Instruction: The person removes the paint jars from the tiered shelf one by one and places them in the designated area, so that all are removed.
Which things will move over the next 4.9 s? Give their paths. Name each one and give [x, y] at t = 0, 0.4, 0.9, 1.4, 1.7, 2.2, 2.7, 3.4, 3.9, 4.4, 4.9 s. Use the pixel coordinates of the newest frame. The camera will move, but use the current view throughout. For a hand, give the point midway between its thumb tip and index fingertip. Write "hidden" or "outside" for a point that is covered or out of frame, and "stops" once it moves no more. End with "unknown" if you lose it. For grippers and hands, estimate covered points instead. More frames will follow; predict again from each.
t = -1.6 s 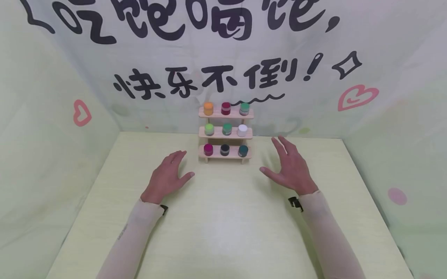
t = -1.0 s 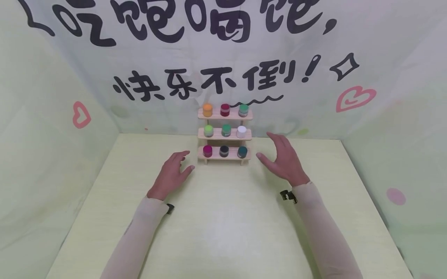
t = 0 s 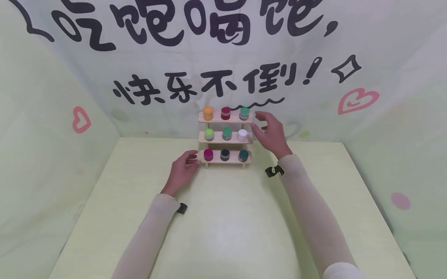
green paint jar: [244, 113] [244, 113] [245, 113] [248, 114] [250, 117] [258, 125] [267, 136] [277, 147] [282, 151] [282, 160] [278, 163]
right hand: [255, 118] [249, 113] [244, 110] [247, 111] [250, 114] [259, 123] [269, 133] [278, 145] [284, 150] [283, 158] [280, 162]

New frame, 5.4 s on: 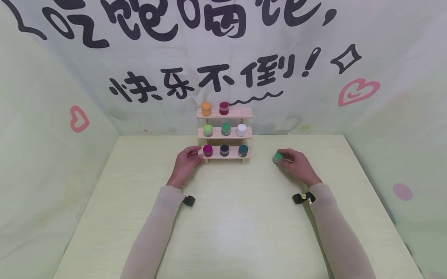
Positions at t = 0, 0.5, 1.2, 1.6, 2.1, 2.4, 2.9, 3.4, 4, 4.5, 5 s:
dark red paint jar: [223, 109] [223, 109] [223, 109] [223, 109] [223, 109] [223, 109] [223, 109] [224, 108] [225, 108] [231, 110] [240, 115]
right hand: [280, 157] [279, 156] [278, 143] [271, 137] [260, 126] [251, 119] [237, 111] [226, 105] [224, 105] [230, 107] [239, 113]

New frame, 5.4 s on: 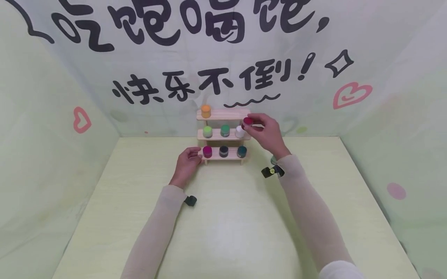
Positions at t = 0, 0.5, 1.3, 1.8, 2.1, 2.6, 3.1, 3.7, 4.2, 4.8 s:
dark red paint jar: [247, 123] [259, 133] [275, 143] [282, 148] [284, 151] [287, 155] [287, 159] stops
right hand: [247, 121] [259, 132] [275, 141] [282, 147] [285, 150] [289, 154] [289, 158] [291, 158] [292, 158] [295, 151]

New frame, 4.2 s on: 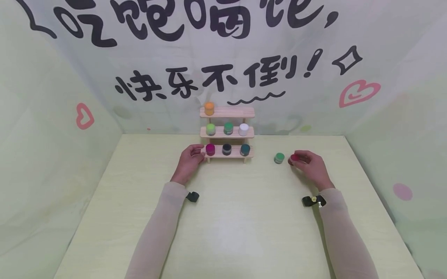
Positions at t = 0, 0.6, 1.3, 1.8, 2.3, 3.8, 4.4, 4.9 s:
right hand: [296, 157] [299, 150] [288, 140] [277, 135] [260, 128] [216, 104] [208, 104] [212, 103]

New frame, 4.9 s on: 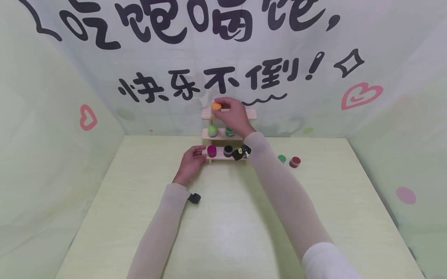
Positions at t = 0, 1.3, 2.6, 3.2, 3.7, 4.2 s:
orange paint jar: [217, 108] [241, 116] [273, 135] [289, 141] [299, 149] [306, 154]
right hand: [214, 105] [240, 114] [273, 134] [290, 140] [300, 148] [307, 152]

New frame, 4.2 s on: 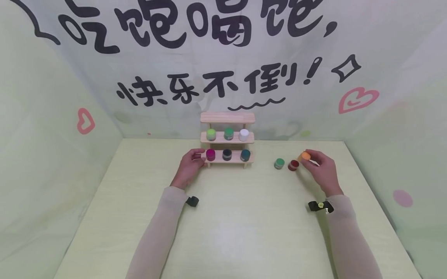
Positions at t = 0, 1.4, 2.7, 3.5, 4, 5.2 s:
orange paint jar: [305, 157] [308, 165] stops
right hand: [306, 155] [311, 164] [297, 144] [269, 137] [252, 134] [246, 134]

